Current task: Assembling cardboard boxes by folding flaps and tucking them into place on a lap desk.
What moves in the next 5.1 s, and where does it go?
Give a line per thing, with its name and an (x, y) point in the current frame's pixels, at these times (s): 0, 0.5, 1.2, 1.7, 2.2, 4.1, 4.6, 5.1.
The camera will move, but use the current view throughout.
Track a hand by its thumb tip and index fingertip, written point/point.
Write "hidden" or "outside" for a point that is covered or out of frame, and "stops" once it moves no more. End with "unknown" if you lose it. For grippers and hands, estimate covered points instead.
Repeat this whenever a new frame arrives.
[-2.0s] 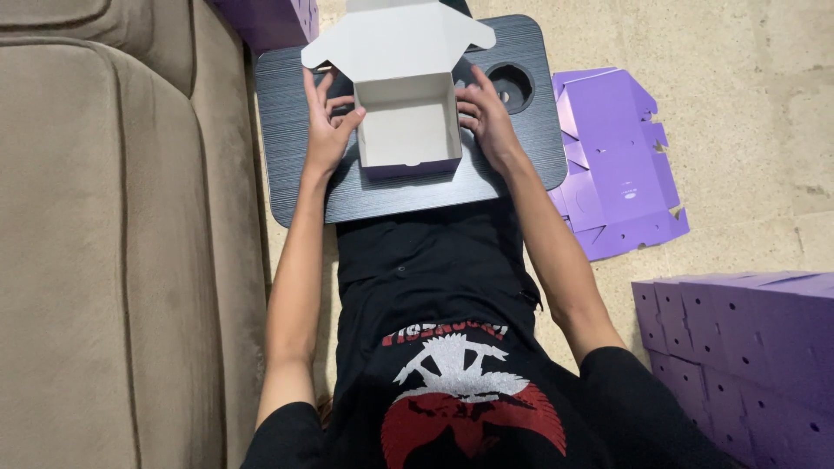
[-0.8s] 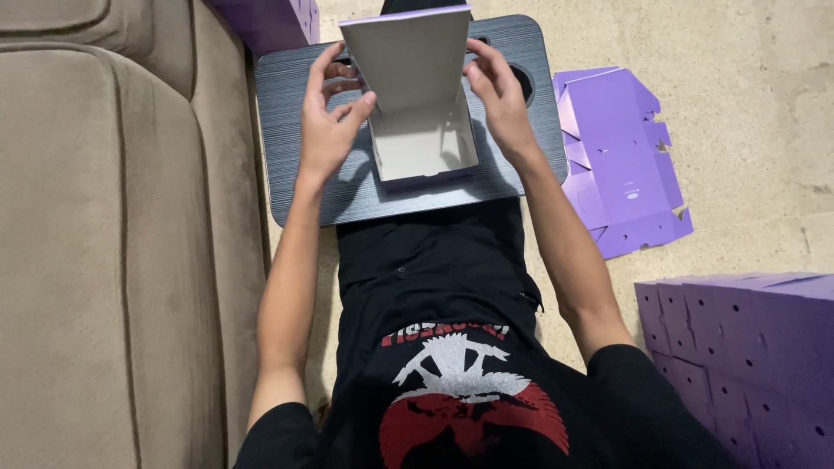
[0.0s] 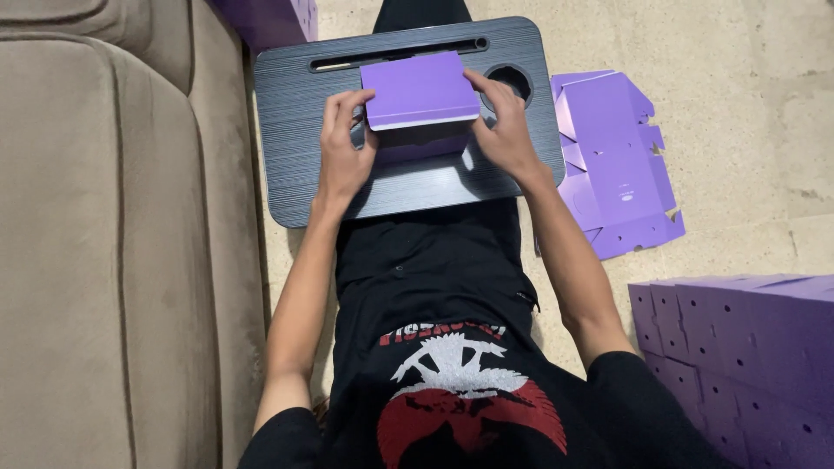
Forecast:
left hand: (368, 126)/(372, 93) (399, 138)/(384, 98) (394, 142)/(390, 109) (388, 134)/(391, 114) (384, 131)/(361, 94) unknown
right hand: (473, 111)/(465, 72) (471, 126)/(470, 74) (465, 130)/(456, 113) (470, 126)/(462, 101) (471, 124)/(478, 90) (463, 135)/(452, 133) (465, 136)/(453, 136) (475, 130)/(464, 126)

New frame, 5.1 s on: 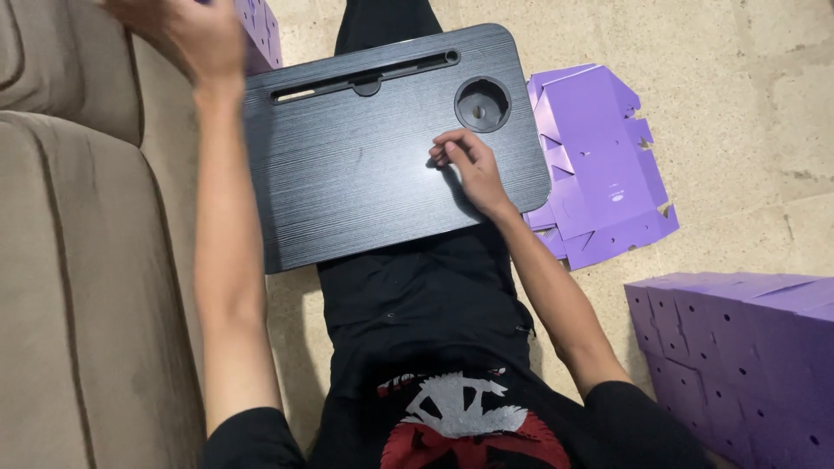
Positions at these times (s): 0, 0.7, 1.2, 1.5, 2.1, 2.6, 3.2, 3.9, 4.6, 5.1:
flat purple and white box blank: (601, 164) (599, 162) (599, 162) (598, 161) (596, 156) (597, 131) (607, 152) (630, 124) (414, 245) (416, 251)
right hand: (448, 142)/(436, 139) (533, 183)/(561, 152) (522, 209)/(550, 170) (533, 203)/(545, 177) (555, 187)/(560, 186) (614, 152)/(620, 148) (555, 188)/(594, 171) (689, 131)/(667, 152) (481, 221)/(481, 223) (507, 216)/(511, 220)

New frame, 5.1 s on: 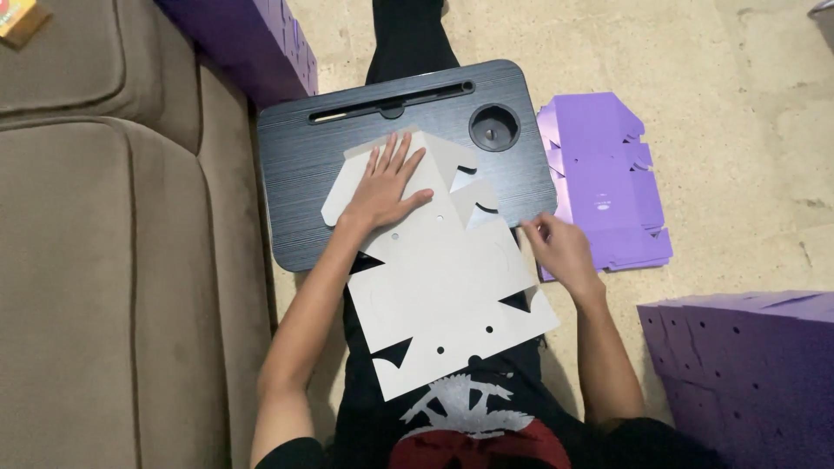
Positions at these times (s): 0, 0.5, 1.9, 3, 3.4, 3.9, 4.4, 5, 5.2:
flat purple and white box blank: (433, 261) (433, 256) (422, 244) (422, 246) (421, 247) (423, 240) stops
left hand: (438, 193)/(425, 153) (414, 169)/(419, 142) (394, 155)/(405, 143) (392, 151)/(397, 139) (394, 149)/(400, 137) (384, 150)/(387, 120) (399, 158)/(390, 133) (388, 154)/(369, 126) (387, 155)/(368, 128)
right hand: (518, 229)/(522, 234) (415, 178)/(411, 140) (399, 157)/(408, 138) (409, 160)/(397, 135) (412, 156)/(403, 128) (411, 155)/(405, 119) (410, 154)/(395, 126) (405, 149)/(399, 128) (413, 144)/(406, 130)

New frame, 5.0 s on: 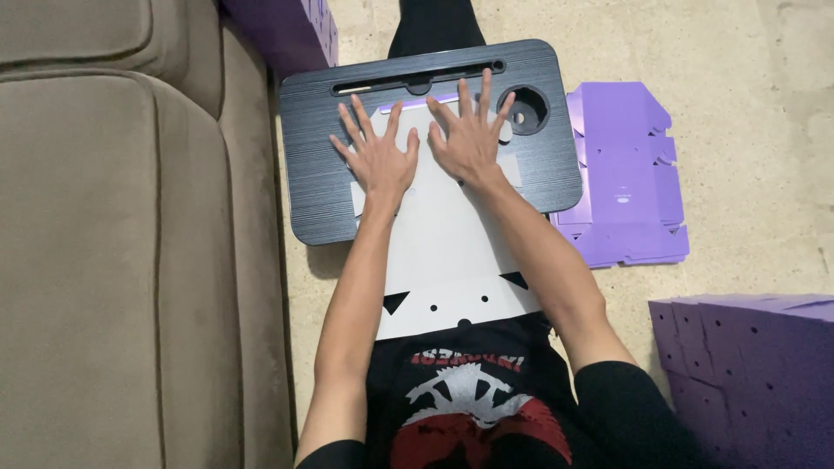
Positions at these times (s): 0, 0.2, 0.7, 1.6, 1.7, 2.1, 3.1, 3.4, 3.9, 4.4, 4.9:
left hand: (413, 129)/(395, 99) (412, 130)/(394, 100) (412, 132)/(396, 102) (400, 130)/(393, 102) (398, 133)/(392, 103) (399, 136)/(388, 109) (423, 142)/(421, 127) (465, 149)/(463, 131) (461, 141)/(464, 126) (439, 140)/(447, 117) (444, 139)/(453, 112)
right hand: (431, 124)/(426, 103) (440, 120)/(433, 105) (431, 122)/(431, 106) (457, 110)/(449, 91) (460, 112)/(450, 92) (474, 111)/(466, 102) (505, 111)/(498, 105) (507, 105)/(500, 102) (511, 106)/(485, 119) (471, 122)/(467, 95) (469, 124)/(462, 101)

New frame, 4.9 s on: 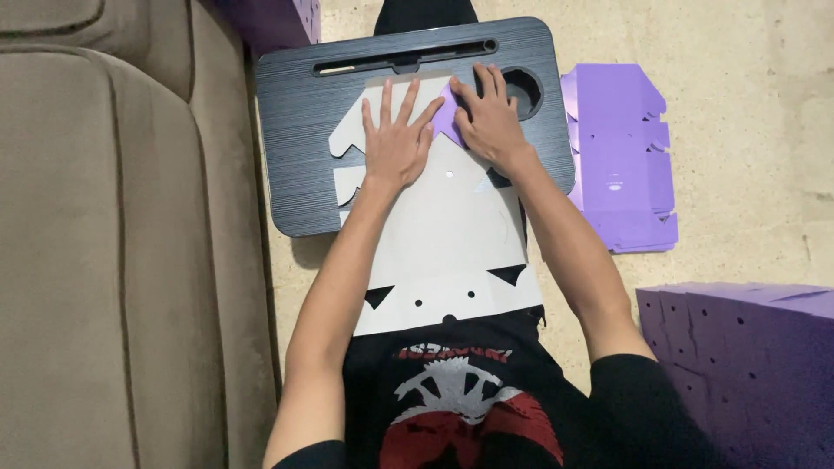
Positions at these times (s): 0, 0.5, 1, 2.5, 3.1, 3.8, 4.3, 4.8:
left hand: (433, 126)/(442, 97) (431, 123)/(440, 95) (432, 127)/(441, 97) (428, 123)/(439, 96) (428, 123)/(430, 92) (412, 112)/(418, 102) (395, 124)/(387, 102) (339, 132)/(333, 137)
right hand: (459, 110)/(452, 85) (451, 162)/(462, 142) (454, 98)/(460, 86) (453, 171)/(460, 149) (440, 196)/(462, 162) (416, 157)/(414, 124) (413, 160)/(414, 127) (410, 154)/(411, 121)

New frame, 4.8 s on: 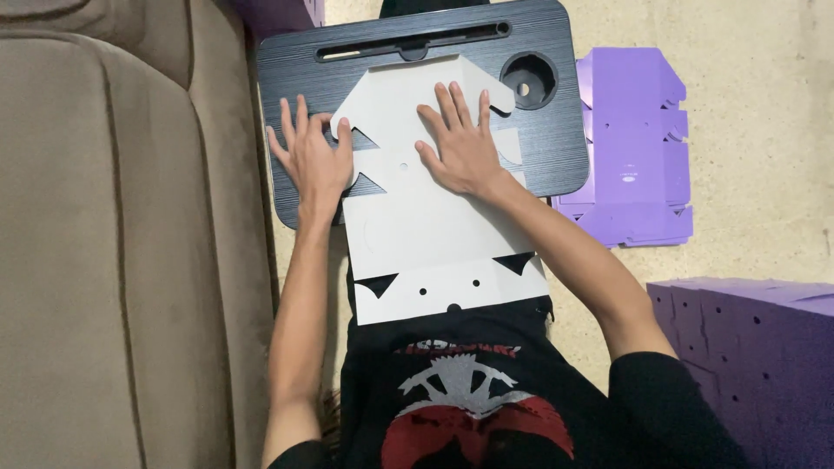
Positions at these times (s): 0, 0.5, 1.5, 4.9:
left hand: (344, 121)/(337, 125) (388, 108)/(394, 99) (388, 103)/(384, 81) (404, 135)/(386, 78)
right hand: (418, 143)/(419, 109) (431, 125)/(424, 85) (423, 149)/(411, 124) unknown

